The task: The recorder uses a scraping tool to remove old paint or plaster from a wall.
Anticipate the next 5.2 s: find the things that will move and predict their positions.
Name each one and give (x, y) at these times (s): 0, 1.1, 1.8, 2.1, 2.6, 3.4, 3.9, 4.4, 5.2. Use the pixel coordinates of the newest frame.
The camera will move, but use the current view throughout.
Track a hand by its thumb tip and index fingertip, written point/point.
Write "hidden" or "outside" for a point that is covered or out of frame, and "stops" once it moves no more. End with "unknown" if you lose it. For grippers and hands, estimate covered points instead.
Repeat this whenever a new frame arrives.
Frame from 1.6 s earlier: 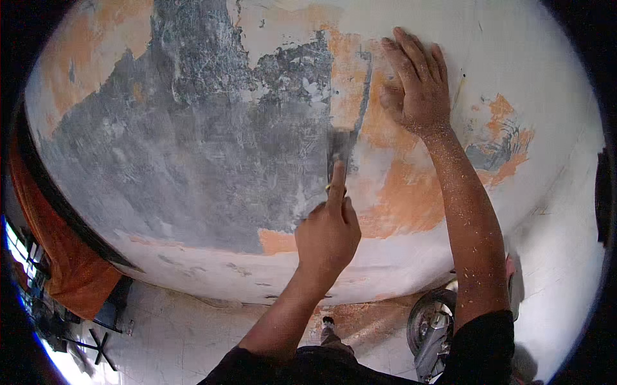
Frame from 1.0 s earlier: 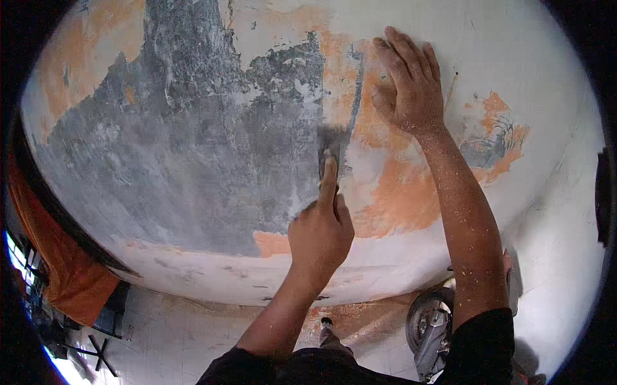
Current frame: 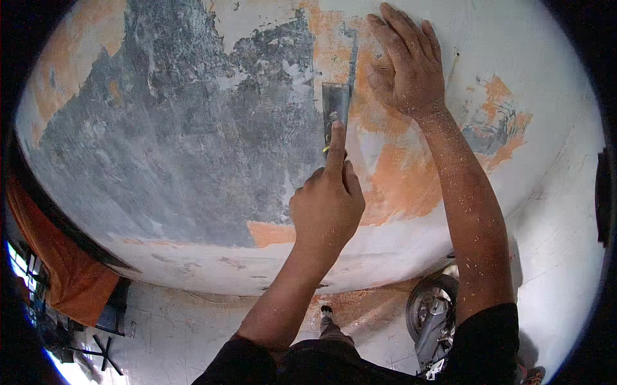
metal paint scraper with black and yellow handle: (335, 130) (325, 126) (318, 118) (321, 160) (327, 124) (331, 134) (321, 172) (319, 150) (336, 147)
left hand: (343, 177)/(327, 134) (338, 171)/(323, 128) (331, 163)/(316, 116) (332, 191)/(318, 152) (340, 170)/(321, 125) (337, 180)/(323, 137) (332, 197)/(319, 158) (333, 181)/(320, 142) (279, 25)/(285, 4)

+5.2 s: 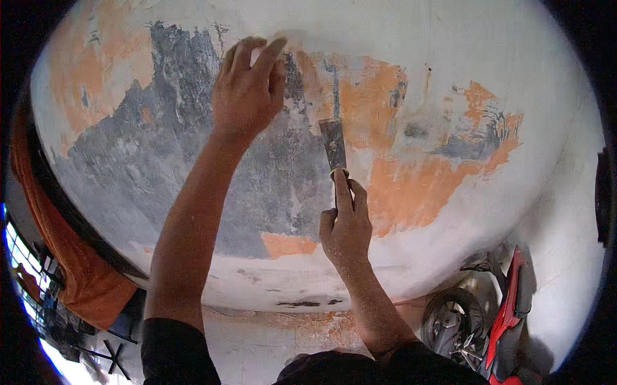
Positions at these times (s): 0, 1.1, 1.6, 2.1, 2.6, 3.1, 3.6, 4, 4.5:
metal paint scraper with black and yellow handle: (337, 164) (338, 177) (340, 179) (338, 165) (334, 182) (337, 182) (334, 157) (334, 175) (331, 174)
left hand: (283, 68)/(286, 50) (297, 99)/(297, 64) (290, 99)/(296, 69) (287, 98)/(297, 71) stops
right hand: (335, 209)/(341, 170) (334, 207)/(340, 181) (336, 214)/(342, 187) (334, 206)/(341, 177) (330, 214)/(338, 187) (335, 216)/(340, 192) (330, 201)/(338, 171) (329, 210)/(336, 181) (325, 212)/(331, 184)

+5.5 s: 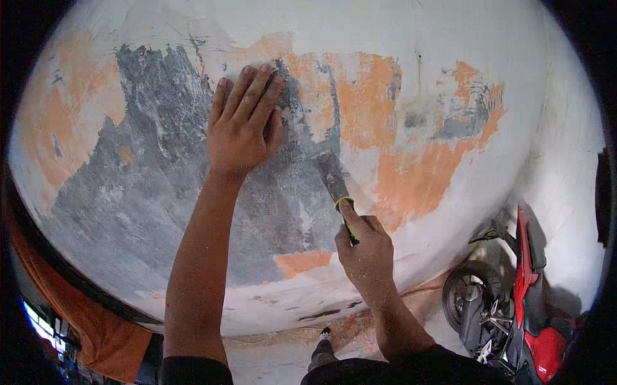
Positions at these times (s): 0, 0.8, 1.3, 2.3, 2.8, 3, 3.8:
metal paint scraper with black and yellow handle: (340, 194) (334, 180) (336, 181) (337, 189) (335, 191) (334, 174) (330, 164)
right hand: (341, 222)/(342, 193) (337, 221)/(338, 192) (337, 223)/(340, 192) (337, 224)/(337, 192) (337, 225)/(338, 194) (336, 216)/(336, 184) (331, 209)/(333, 176)

